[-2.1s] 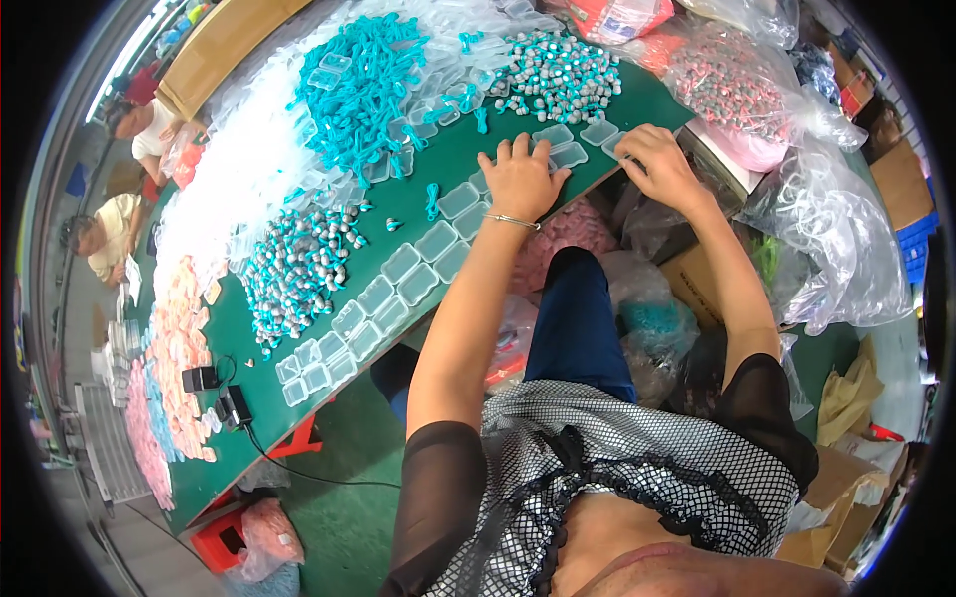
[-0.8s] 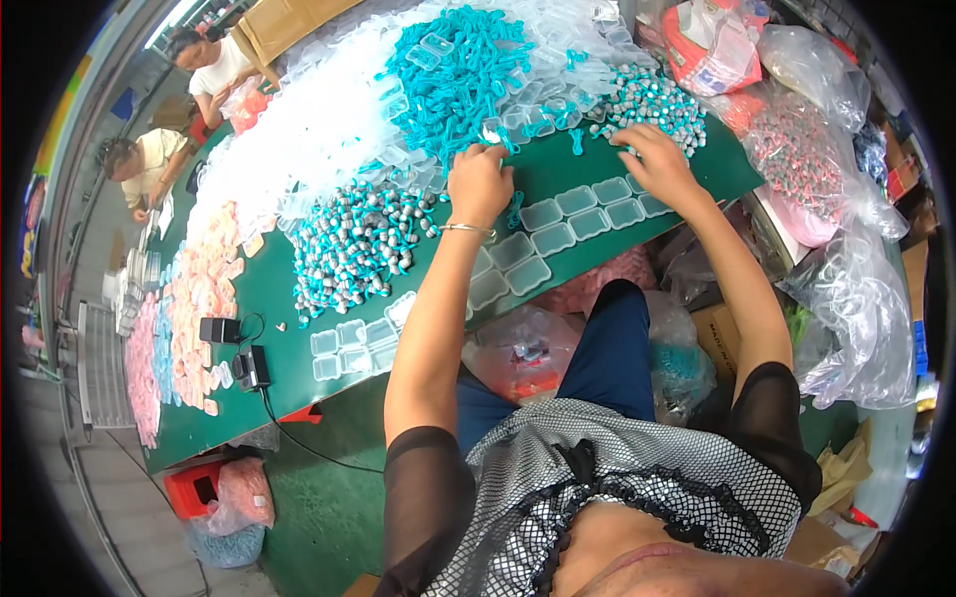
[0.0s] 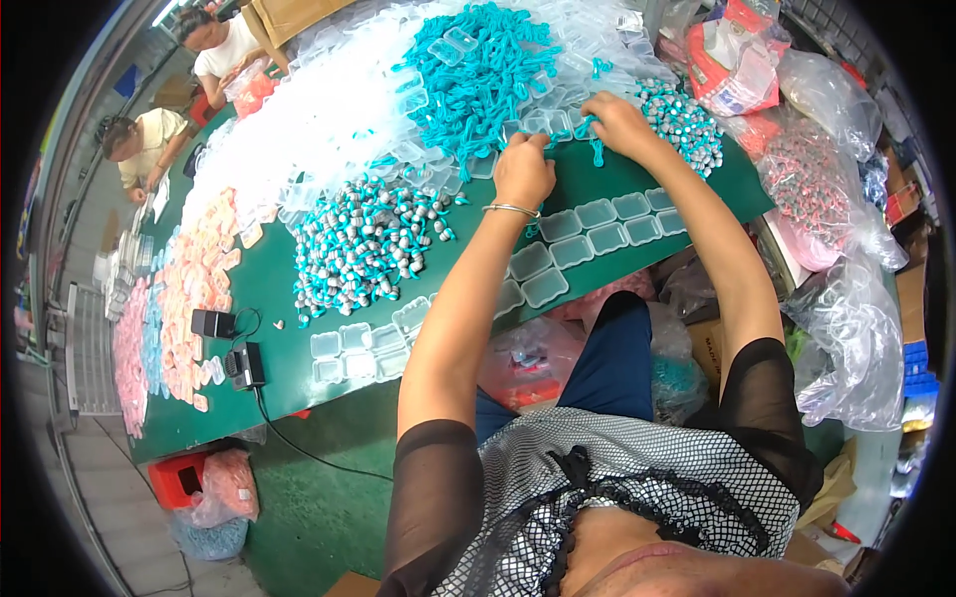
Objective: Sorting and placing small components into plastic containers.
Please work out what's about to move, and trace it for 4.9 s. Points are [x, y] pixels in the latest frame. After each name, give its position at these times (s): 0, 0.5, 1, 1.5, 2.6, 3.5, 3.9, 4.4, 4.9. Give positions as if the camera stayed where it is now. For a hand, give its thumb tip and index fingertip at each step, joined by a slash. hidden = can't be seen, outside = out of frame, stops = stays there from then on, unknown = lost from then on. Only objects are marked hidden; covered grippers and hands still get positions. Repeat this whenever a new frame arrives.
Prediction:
bunch of teal cords: hidden hidden [496, 192] [507, 191] [436, 211] [450, 199] [424, 216] [360, 279] [312, 369]
left hand: [549, 164]/[544, 142] [538, 138]/[538, 134] [486, 198]/[486, 192] [506, 198]/[496, 194] [414, 176]/[425, 177] [392, 174]/[429, 162] [381, 199]/[406, 188] [328, 257]/[342, 252] [278, 358]/[286, 349]
right hand: [595, 120]/[585, 109] [596, 126]/[588, 121] [578, 178]/[562, 168] [546, 196]/[532, 185] [451, 115]/[451, 83] [433, 159]/[427, 143] [424, 240]/[404, 213] [359, 290]/[348, 277] [333, 343]/[330, 332]

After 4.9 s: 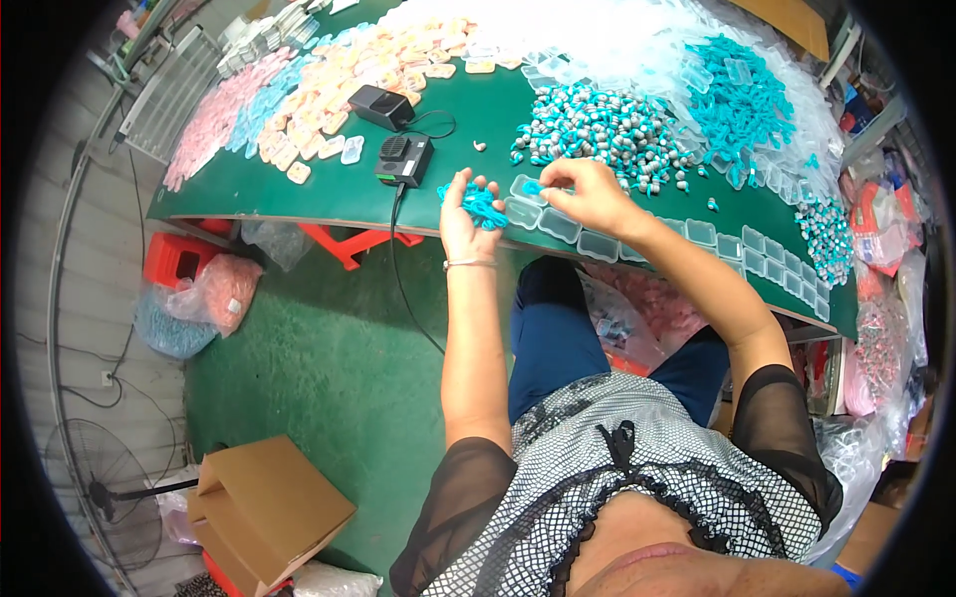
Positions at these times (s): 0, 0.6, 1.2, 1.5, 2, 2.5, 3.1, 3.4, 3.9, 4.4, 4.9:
bunch of teal cords: [480, 204] [487, 214] [479, 212] [479, 217] [482, 215] [495, 219] [510, 218] [505, 224] [506, 226] [505, 229] [537, 233]
coiled teal cord: [533, 188] [518, 200] hidden hidden hidden hidden hidden hidden hidden hidden [503, 203]
coiled teal cord: hidden hidden hidden hidden hidden hidden [524, 188] [539, 189] [551, 212] [536, 207] [541, 209]
clear hinged plastic case: [580, 228] [580, 228] [580, 228] [580, 228] [580, 228] [580, 228] [580, 228] [580, 228] [561, 207] [548, 202] [549, 203]
left hand: [456, 172]/[465, 170] [470, 179]/[474, 176] [459, 180]/[465, 176] [458, 185]/[464, 181] [460, 183]/[465, 180] [473, 181]/[491, 170] [505, 180]/[511, 174] [490, 181]/[500, 179] [490, 189]/[502, 181] [493, 192]/[504, 184] [524, 186]/[542, 173]
right hand: [542, 192]/[542, 183] [520, 212]/[527, 198] [512, 202]/[511, 191] [510, 203]/[509, 190] [515, 203]/[515, 194] [510, 195]/[501, 187] [531, 189]/[526, 179] [556, 193]/[552, 184] [564, 214]/[564, 207] [554, 205]/[552, 204] [545, 207]/[540, 199]

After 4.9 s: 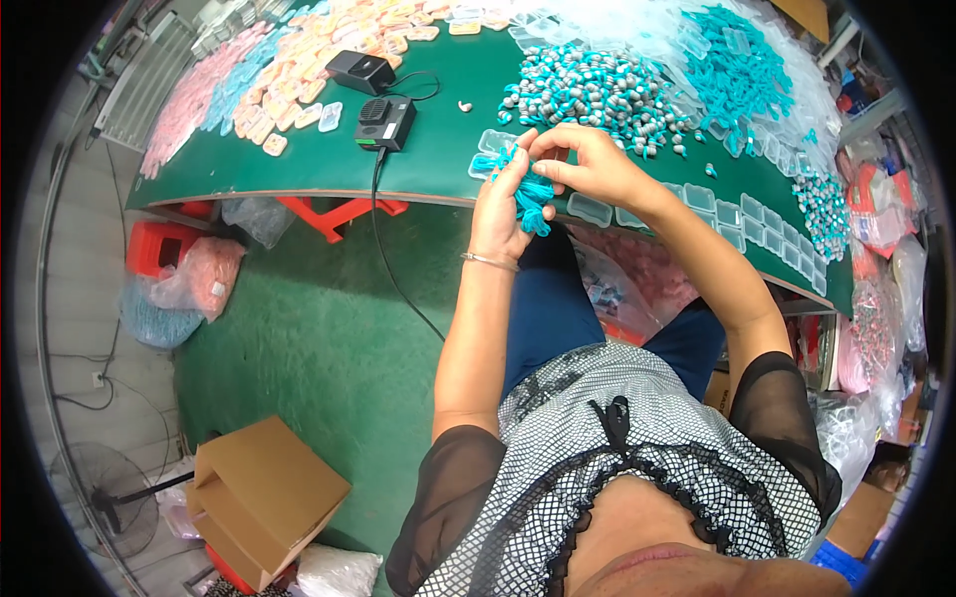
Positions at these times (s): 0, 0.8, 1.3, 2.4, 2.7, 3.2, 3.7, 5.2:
bunch of teal cords: [530, 196] [533, 215] [589, 304] [592, 335] [598, 336] [598, 336] [593, 335] [559, 248]
coiled teal cord: hidden [599, 173] [631, 305] hidden hidden hidden hidden [591, 196]
left hand: [516, 146]/[534, 134] [528, 174]/[539, 165] [607, 297]/[610, 289] [601, 326]/[603, 326] [608, 331]/[609, 333] [611, 333]/[611, 334] [606, 333]/[604, 336] [574, 238]/[575, 224]
right hand: [539, 169]/[532, 161] [615, 184]/[613, 173] [640, 308]/[638, 300] unknown

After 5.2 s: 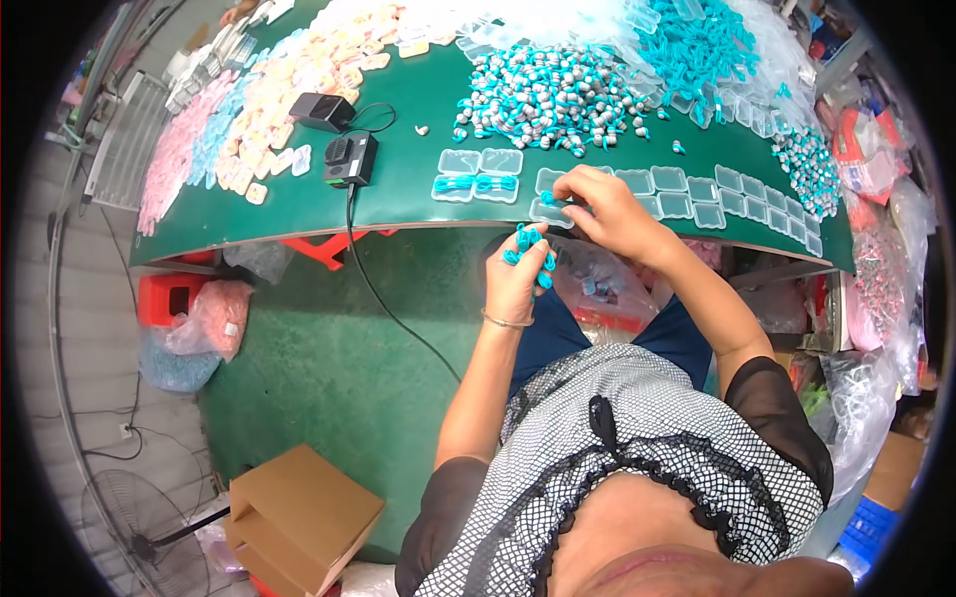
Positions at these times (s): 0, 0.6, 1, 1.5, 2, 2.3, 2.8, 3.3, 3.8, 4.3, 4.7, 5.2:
bunch of teal cords: [530, 254] [541, 242] [539, 240] [535, 241] [547, 244] [568, 246] [565, 243] [567, 251] [589, 266] [613, 254] stops
coiled teal cord: [551, 199] [549, 195] [536, 186] stops
coiled teal cord: hidden hidden hidden hidden [599, 173] [592, 195] [586, 200] [581, 191] stops
coiled teal cord: hidden hidden hidden hidden hidden hidden hidden hidden [594, 232] [639, 220] [631, 204] [625, 204]
clear hinged plastic case: [554, 197] [552, 183] [541, 175] stops
left hand: [543, 242]/[543, 226] [554, 231]/[552, 216] [546, 222]/[550, 210] [526, 213]/[537, 200] [544, 215]/[553, 198] [579, 224]/[584, 209] [578, 224]/[578, 210] [577, 226]/[578, 209] [605, 244]/[613, 228] [625, 224]/[632, 221] [621, 234]/[621, 219] [626, 233]/[624, 215]
right hand: [570, 210]/[564, 195] [560, 197]/[560, 183] [551, 190]/[549, 178] [560, 202]/[555, 187] [614, 184]/[611, 172] [609, 205]/[609, 193] [603, 206]/[602, 194] [595, 196]/[594, 186] [608, 233]/[592, 220] [647, 227]/[642, 209] [648, 211]/[648, 199] [641, 208]/[644, 200]

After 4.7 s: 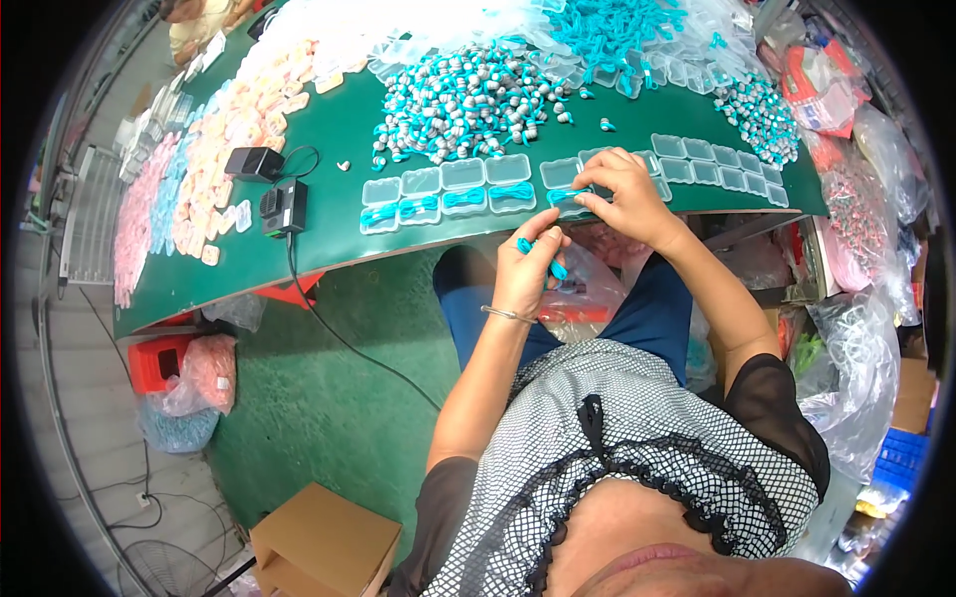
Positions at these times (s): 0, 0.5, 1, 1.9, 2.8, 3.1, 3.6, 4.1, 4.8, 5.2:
bunch of teal cords: [545, 260] [553, 259] [542, 259] [578, 262] [587, 262] [585, 266] [585, 259] [597, 253] [604, 267] [607, 263]
coiled teal cord: hidden hidden hidden [610, 235] [597, 185] stops
left hand: [557, 230]/[557, 213] [563, 227]/[560, 208] [527, 212]/[551, 209] [594, 233]/[596, 223] [611, 239]/[611, 224] [592, 229]/[605, 222] [565, 212]/[593, 214] [572, 207]/[600, 211] [600, 226]/[616, 230] [591, 209]/[621, 221]
right hand: [584, 199]/[581, 187] [576, 198]/[577, 189] [571, 193]/[571, 181] [617, 245]/[615, 229] [608, 188]/[609, 177] unknown

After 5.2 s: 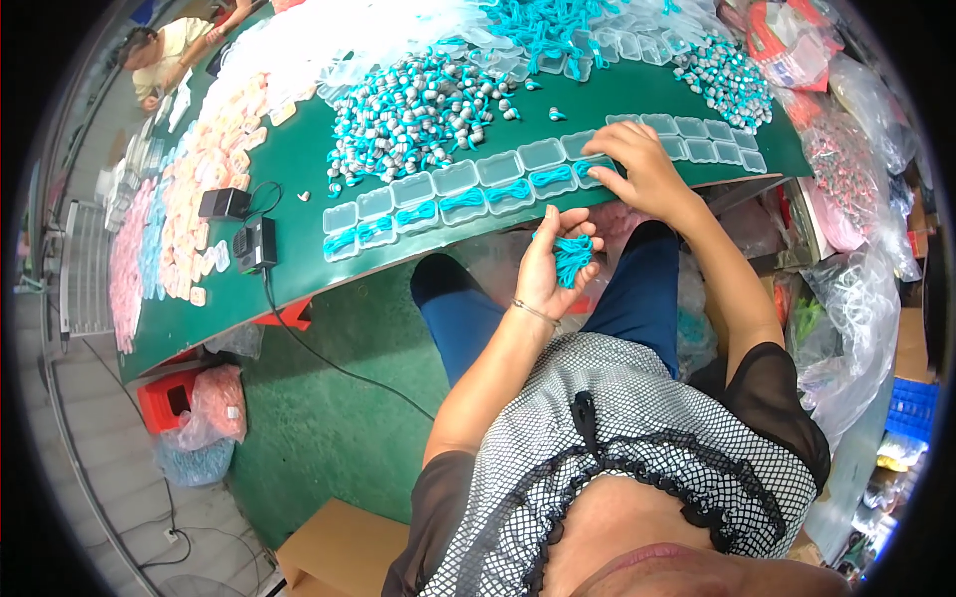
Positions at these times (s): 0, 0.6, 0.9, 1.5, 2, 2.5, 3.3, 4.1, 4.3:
bunch of teal cords: [572, 258] [610, 254] [611, 260] [602, 264] [590, 248] [603, 246] [620, 252] [605, 239] [614, 246]
coiled teal cord: hidden [599, 210] [631, 146] [621, 150] [614, 153] [624, 150] stops
left hand: [547, 205]/[582, 212] [568, 186]/[625, 206] [584, 200]/[626, 215] [590, 213]/[620, 225] [581, 222]/[595, 197] [579, 189]/[614, 190] [628, 212]/[635, 209] [585, 188]/[617, 188] [593, 184]/[635, 188]
right hand: [594, 176]/[593, 158] [613, 220]/[613, 214] [641, 151]/[642, 143] [631, 154]/[628, 143] [623, 154]/[621, 146] [624, 232]/[612, 220] [680, 150]/[681, 137] [652, 196]/[643, 173] [627, 235]/[625, 223]

